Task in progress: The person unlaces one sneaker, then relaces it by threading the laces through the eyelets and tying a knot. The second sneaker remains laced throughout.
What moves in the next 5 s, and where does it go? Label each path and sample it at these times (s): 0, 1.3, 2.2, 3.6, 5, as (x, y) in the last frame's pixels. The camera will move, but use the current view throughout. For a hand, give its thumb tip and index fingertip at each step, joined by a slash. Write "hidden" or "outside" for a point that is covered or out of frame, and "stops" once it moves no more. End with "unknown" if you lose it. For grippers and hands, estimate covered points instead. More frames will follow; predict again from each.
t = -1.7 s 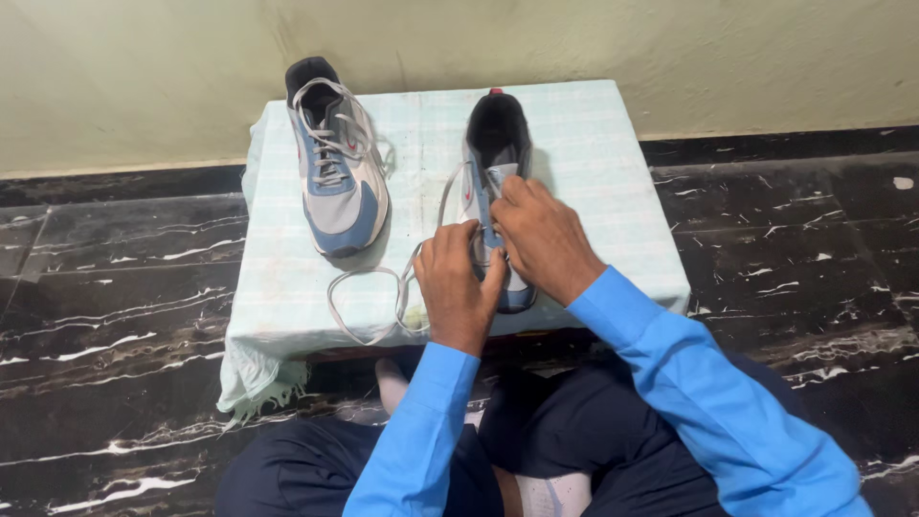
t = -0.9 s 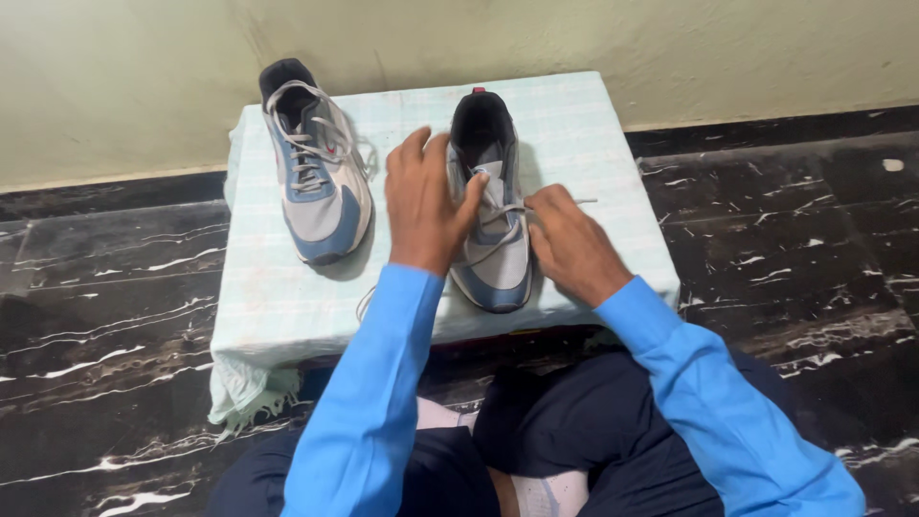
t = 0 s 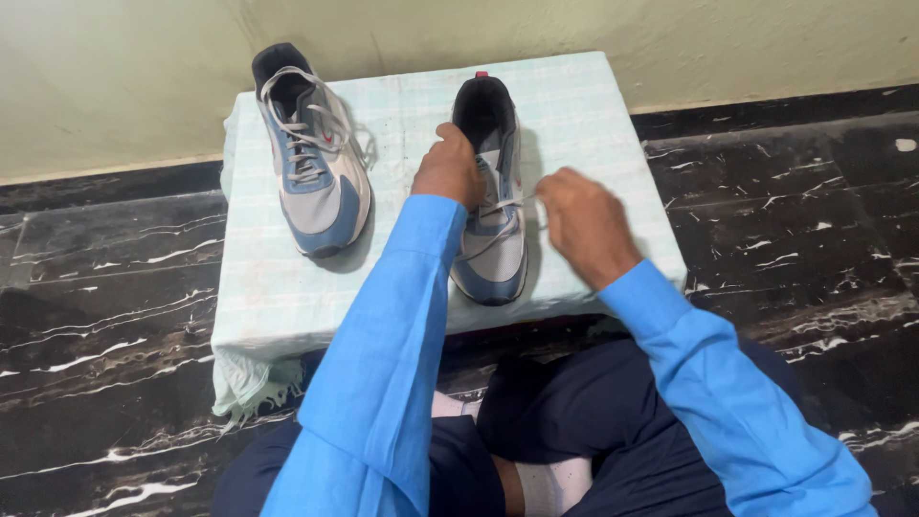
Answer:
grey shoelace: (508, 205) (536, 198) (541, 206) (551, 177) (506, 227)
left hand: (468, 173)/(443, 141) (469, 175)/(432, 129) (467, 174)/(429, 126) (490, 157)/(459, 99) (422, 201)/(402, 167)
right hand: (551, 195)/(542, 194) (602, 189)/(602, 189) (523, 213)/(533, 209) (586, 190)/(589, 185) (577, 213)/(577, 207)

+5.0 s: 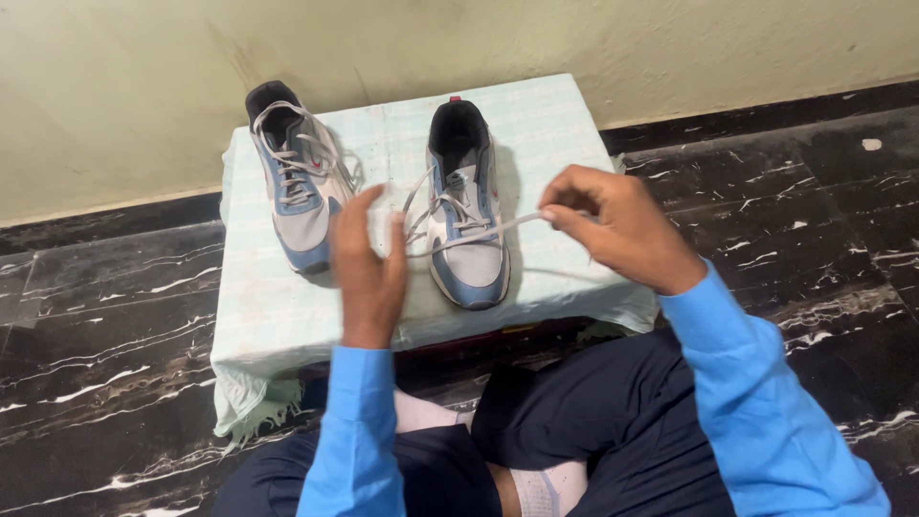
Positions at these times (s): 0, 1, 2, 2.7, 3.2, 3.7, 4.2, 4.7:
grey shoelace: (481, 234) (434, 219) (424, 228) (412, 236) (417, 232) (488, 211) (504, 206) (513, 206)
left hand: (401, 213)/(380, 182) (497, 227)/(491, 203) (477, 216)/(471, 214) (479, 213)/(473, 220) (477, 210)/(476, 214) (495, 229)/(456, 185) (494, 231)/(460, 186) (497, 232)/(466, 189)
right hand: (546, 216)/(547, 211) (511, 209)/(505, 205) (500, 207)/(495, 205) (494, 213)/(491, 210) (495, 208)/(493, 209) (553, 196)/(553, 188) (571, 198)/(573, 202) (557, 201)/(555, 205)

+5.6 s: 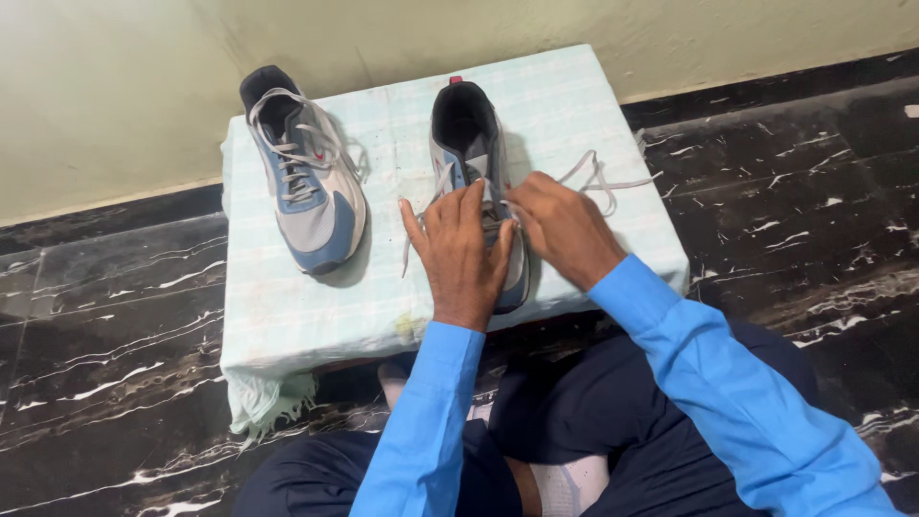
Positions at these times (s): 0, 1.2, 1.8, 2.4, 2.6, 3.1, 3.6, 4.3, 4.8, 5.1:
grey shoelace: (563, 184) (553, 184) (520, 222) (536, 267) (523, 291) (497, 270) (488, 254) (444, 216) (434, 227) (438, 225)
left hand: (511, 226)/(479, 181) (511, 228)/(472, 180) (516, 287)/(494, 228) (427, 269)/(420, 239) (541, 306)/(534, 282) (351, 268)/(385, 276) (428, 230)/(397, 191) (440, 231)/(445, 216) (458, 232)/(455, 221) (447, 228)/(443, 224)
right hand: (527, 208)/(515, 191) (605, 176)/(610, 180) (534, 233)/(532, 222) (630, 256)/(627, 244) (552, 313)/(551, 293) (654, 284)/(652, 283) (551, 241)/(536, 227) (486, 202)/(472, 197) (470, 223)/(462, 221) (491, 200)/(476, 189)

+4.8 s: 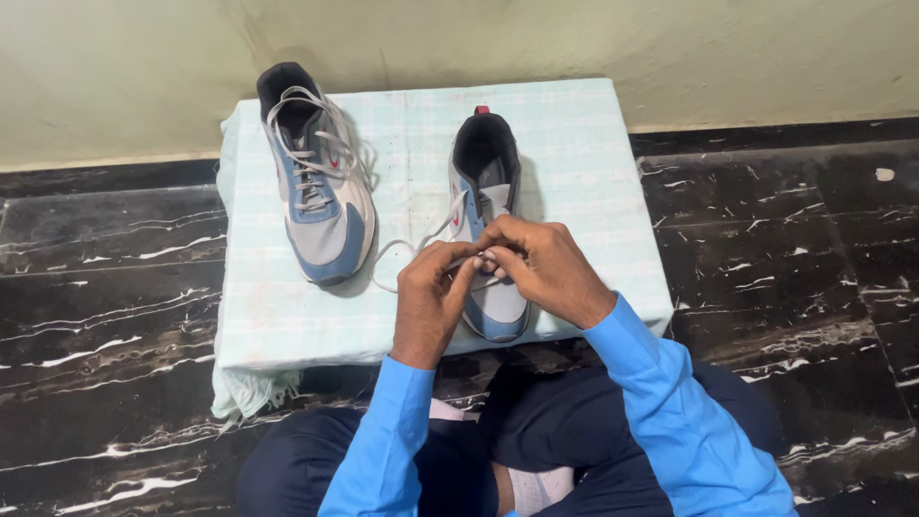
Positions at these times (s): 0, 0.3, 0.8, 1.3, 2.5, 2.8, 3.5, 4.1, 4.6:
grey shoelace: (452, 251) (455, 247) (447, 248) (443, 246) (446, 246) (451, 239) (516, 225) (504, 233) (534, 222)
left hand: (477, 260)/(474, 247) (464, 252)/(460, 247) (480, 246)/(475, 245) (479, 251)/(472, 250) (480, 248)/(477, 247) (495, 266)/(473, 238) (493, 270)/(491, 232) (492, 237)/(491, 221) (482, 215)/(464, 188)
right hand: (489, 251)/(480, 248) (512, 230)/(497, 215) (514, 234)/(490, 219) (501, 225)/(496, 217) (497, 240)/(486, 227) (493, 240)/(490, 233) (579, 209)/(576, 199) (519, 229)/(524, 224) (582, 213)/(588, 187)

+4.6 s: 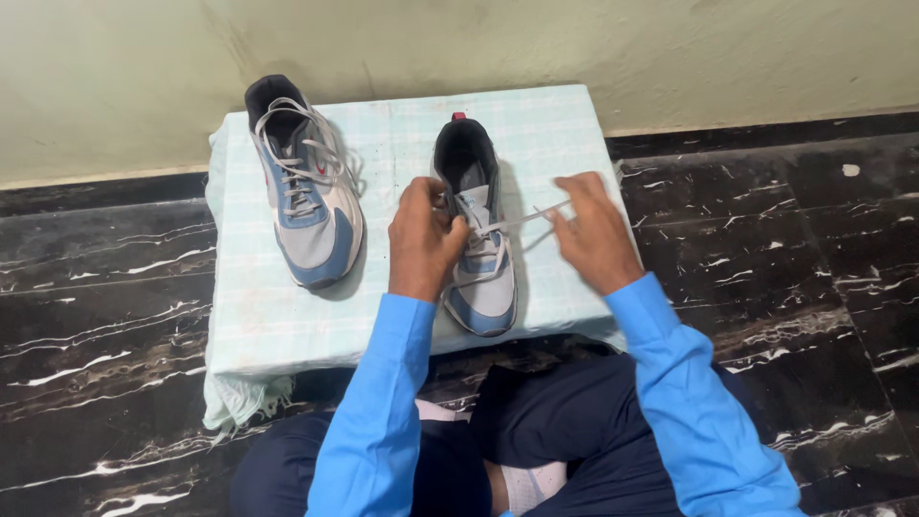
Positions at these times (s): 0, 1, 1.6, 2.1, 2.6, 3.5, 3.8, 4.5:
grey shoelace: (510, 223) (514, 217) (528, 220) (503, 240) (473, 235) (442, 250) (439, 245) (418, 242)
left hand: (459, 218)/(440, 193) (457, 222)/(442, 193) (454, 215)/(423, 172) (482, 252)/(479, 249) (506, 256)/(500, 232) (505, 271)/(508, 251) (494, 273)/(490, 250) (481, 238)/(477, 236)
right hand: (555, 211)/(559, 187) (542, 209)/(542, 210) (580, 201)/(585, 203) (541, 237)/(539, 223) (512, 240)/(510, 233) (520, 263)/(519, 259) (509, 274)/(507, 271) (489, 209)/(501, 206)

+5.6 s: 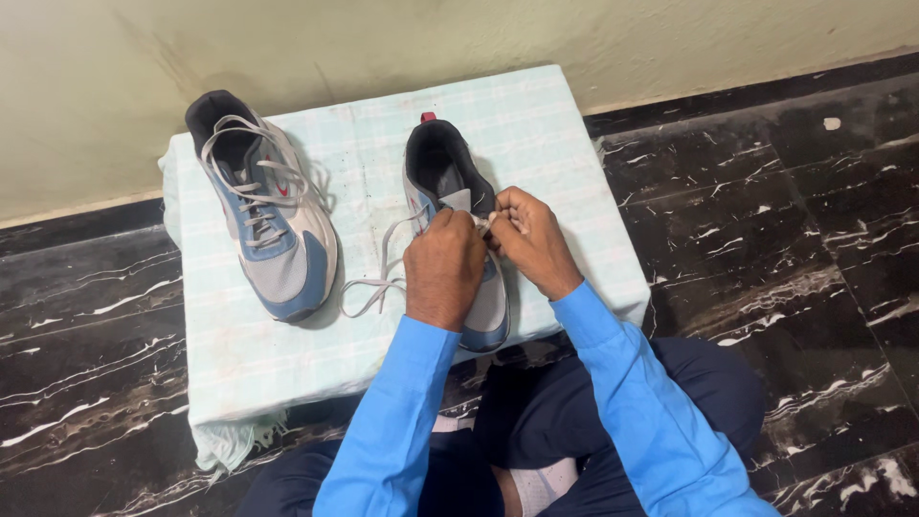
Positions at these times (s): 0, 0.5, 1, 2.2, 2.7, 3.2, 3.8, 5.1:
grey and blue sneaker with red heel tab: (454, 233) (456, 238) (459, 239) (452, 247) (447, 246) (446, 250) (448, 245) (448, 258)
grey shoelace: (402, 258) (404, 261) (474, 240) (468, 253) (465, 249) (478, 243) (511, 223) (474, 294)
left hand: (476, 233)/(467, 239) (475, 234)/(473, 234) (482, 266)/(455, 224) (489, 293)/(379, 265) (485, 294)/(380, 266) (482, 296)/(377, 265) (474, 294)/(381, 266) (449, 310)/(457, 310)
right hand: (492, 219)/(491, 221) (492, 227)/(484, 226) (551, 223)/(553, 225) (541, 236)/(537, 224) (547, 229)/(544, 212) (533, 229)/(531, 206) (570, 206)/(573, 211) (510, 294)/(515, 289)

